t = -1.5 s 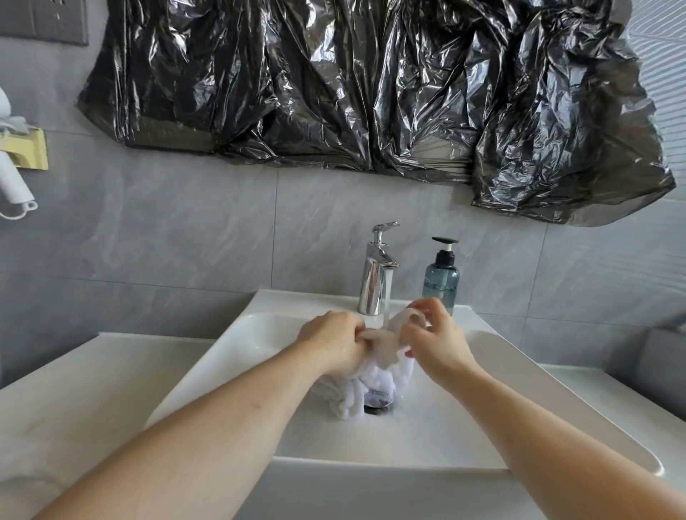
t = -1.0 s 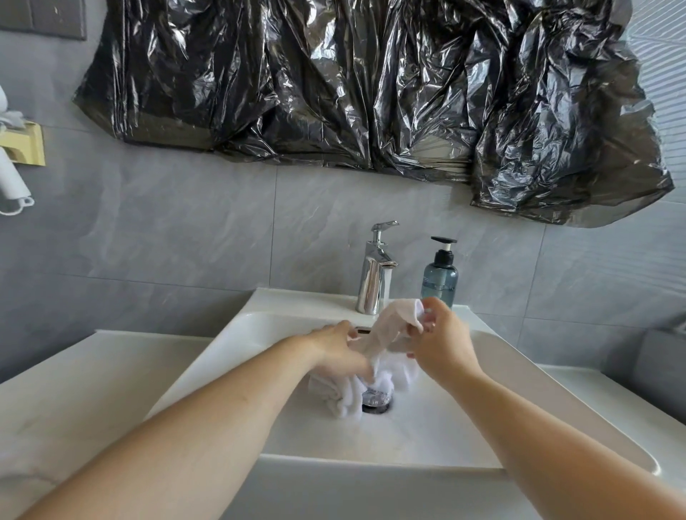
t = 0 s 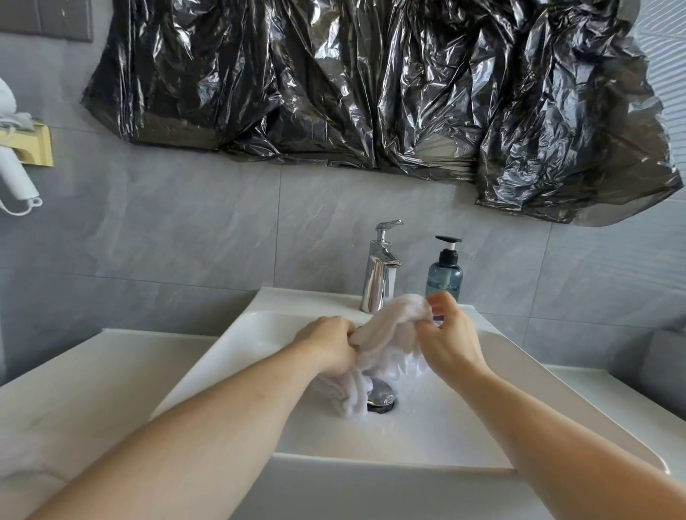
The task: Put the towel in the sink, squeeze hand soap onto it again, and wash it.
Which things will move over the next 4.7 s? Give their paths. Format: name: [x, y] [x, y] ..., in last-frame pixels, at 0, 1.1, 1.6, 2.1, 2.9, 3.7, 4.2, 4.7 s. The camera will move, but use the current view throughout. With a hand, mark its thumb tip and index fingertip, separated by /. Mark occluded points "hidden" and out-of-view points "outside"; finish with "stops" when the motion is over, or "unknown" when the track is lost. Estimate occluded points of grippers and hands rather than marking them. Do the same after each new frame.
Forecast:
white towel: [383, 345] [384, 365] [398, 366] [389, 371] [392, 363] [394, 357] [391, 367] [395, 355]
left hand: [352, 351]/[354, 349] [347, 326]/[352, 311] [376, 356]/[374, 324] [354, 330]/[358, 327] [369, 327]/[366, 340] [377, 355]/[377, 319] [369, 330]/[370, 332] [378, 324]/[363, 337]
right hand: [426, 319]/[419, 307] [394, 338]/[397, 325] [410, 333]/[412, 323] [385, 356]/[390, 312] [414, 329]/[411, 314] [418, 329]/[415, 313] [397, 338]/[408, 324] [410, 336]/[409, 316]

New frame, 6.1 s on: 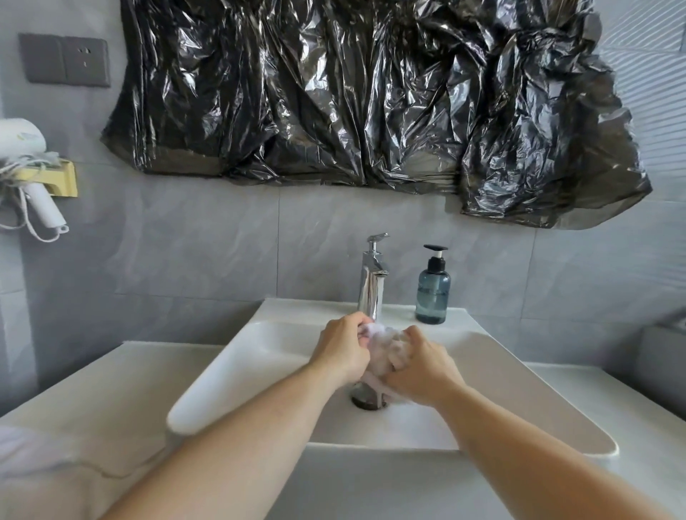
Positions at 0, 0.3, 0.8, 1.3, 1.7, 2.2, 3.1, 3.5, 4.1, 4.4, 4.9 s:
white towel: [385, 354] [383, 348] [386, 333] [382, 335] [389, 334] [374, 349] [380, 358] [380, 365] [384, 358] [378, 375] [385, 332]
left hand: [361, 336]/[372, 326] [358, 324]/[348, 329] [406, 365]/[397, 317] [363, 335]/[369, 319] [372, 344]/[376, 315] [356, 323]/[354, 329] [365, 322]/[357, 324] [360, 364]/[363, 350] [361, 336]/[360, 319] [369, 402]/[356, 371] [372, 351]/[363, 304]
right hand: [373, 372]/[402, 348] [394, 354]/[398, 336] [399, 347]/[388, 313] [366, 367]/[389, 308] [393, 353]/[397, 333] [382, 364]/[385, 333] [392, 359]/[399, 338] [390, 362]/[393, 347] [401, 338]/[403, 327] [369, 399]/[385, 363] [389, 356]/[404, 320]

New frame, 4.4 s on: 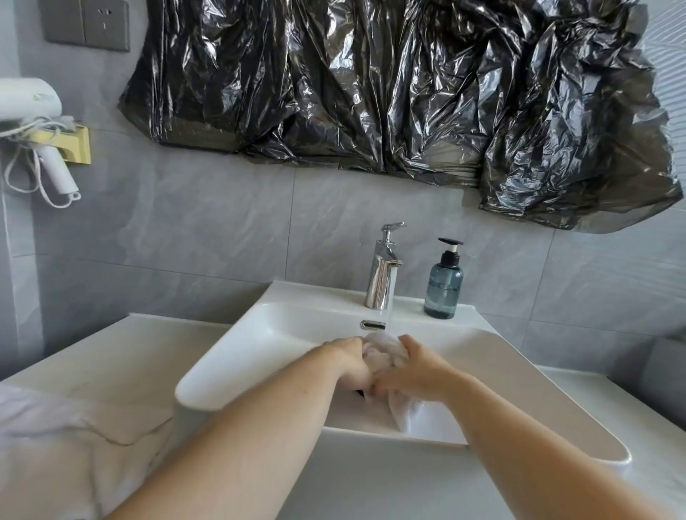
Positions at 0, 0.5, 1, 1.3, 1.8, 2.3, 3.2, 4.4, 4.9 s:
white towel: [385, 365] [395, 322] [390, 327] [391, 328] [388, 341] [389, 346] [384, 335] [385, 315] [385, 326]
left hand: [373, 391]/[361, 359] [380, 341]/[374, 292] [372, 324]/[373, 312] [366, 322]/[373, 305] [358, 344]/[362, 327] [364, 328]/[364, 344] [362, 314]/[359, 297] [369, 310]/[364, 301] [374, 333]/[380, 327]
right hand: [374, 387]/[393, 353] [398, 346]/[415, 311] [401, 344]/[416, 298] [376, 340]/[386, 333] [393, 348]/[405, 316] [410, 347]/[402, 335] [383, 361]/[406, 312] [388, 307]/[395, 291] [383, 350]/[384, 326]

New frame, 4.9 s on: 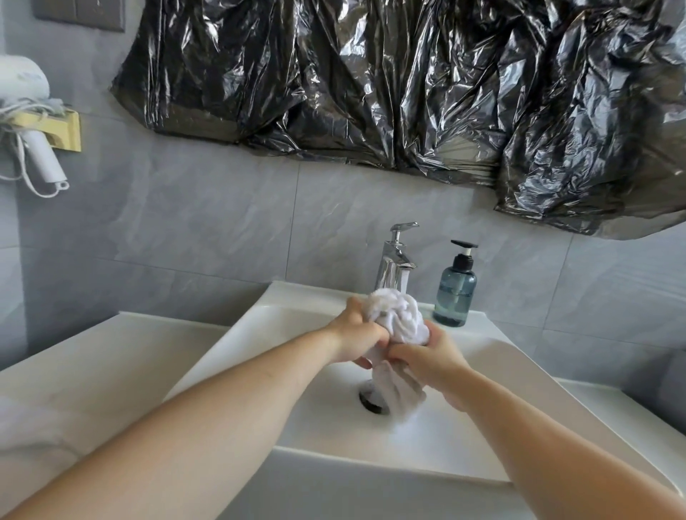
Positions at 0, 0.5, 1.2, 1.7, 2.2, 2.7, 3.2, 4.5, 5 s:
white towel: [394, 335] [400, 329] [396, 339] [399, 348] [393, 359] [387, 318] [384, 320] [393, 351] [398, 344]
left hand: [382, 342]/[388, 335] [388, 356]/[380, 273] [370, 324]/[387, 305] [384, 351]/[384, 315] [370, 377]/[384, 320] [376, 325]/[380, 312] [371, 310]/[374, 308] [373, 333]/[389, 323] [391, 370]/[399, 308]
right hand: [392, 361]/[392, 334] [393, 350]/[413, 311] [381, 375]/[386, 345] [404, 347]/[425, 320] [392, 387]/[398, 366] [399, 326]/[405, 305] [371, 346]/[389, 326] [392, 362]/[405, 350] [401, 331]/[408, 330]

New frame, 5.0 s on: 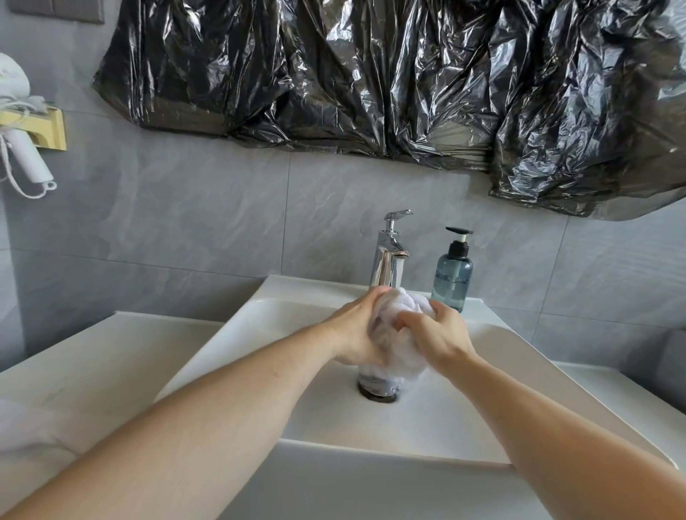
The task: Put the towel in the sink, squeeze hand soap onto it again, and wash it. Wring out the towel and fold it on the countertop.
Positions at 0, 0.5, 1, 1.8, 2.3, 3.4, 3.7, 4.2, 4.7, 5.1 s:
white towel: [394, 332] [398, 325] [406, 319] [397, 329] [407, 334] [402, 325] [396, 332] [418, 353] [420, 395] [415, 412]
left hand: [389, 358]/[395, 297] [368, 305]/[387, 289] [386, 330]/[392, 281] [383, 304]/[392, 301] [386, 301]/[381, 284] [405, 248]/[398, 210] [420, 248]/[417, 227] [364, 366]/[400, 302] [383, 352]/[406, 331] [327, 342]/[314, 333]
right hand: [397, 319]/[405, 319] [368, 347]/[379, 335] [392, 329]/[397, 329] [377, 334]/[386, 336] [387, 333]/[393, 330] [389, 340]/[393, 330] [388, 343]/[397, 338] [410, 349]/[413, 360] [398, 412]/[407, 421] [470, 402]/[493, 417]

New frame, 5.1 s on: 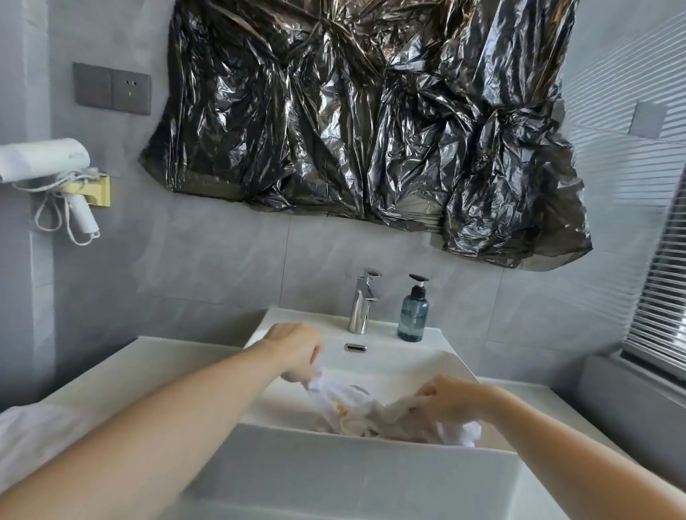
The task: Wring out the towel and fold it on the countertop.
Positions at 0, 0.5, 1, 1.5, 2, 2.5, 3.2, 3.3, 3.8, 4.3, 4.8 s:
white towel: [375, 414] [438, 378] [459, 367] [434, 331] [377, 292] [370, 290] [389, 332] [385, 331] [384, 315] [387, 331] [373, 363]
left hand: [317, 366]/[308, 359] [400, 442]/[389, 394] [419, 429]/[395, 418] [366, 334]/[366, 331] [398, 213]/[406, 219] [404, 209]/[403, 212] [395, 333]/[396, 310] [376, 321]/[385, 304] [373, 304]/[375, 301] [372, 330]/[357, 300] [346, 350]/[370, 330]
right hand: [411, 407]/[426, 417] [460, 297]/[460, 314] [522, 282]/[506, 285] [528, 276]/[518, 290] [347, 333]/[356, 325] [328, 333]/[337, 319] [393, 322]/[386, 309] [390, 338]/[395, 294] [367, 341]/[405, 280] [376, 352]/[381, 345] [350, 371]/[358, 370]

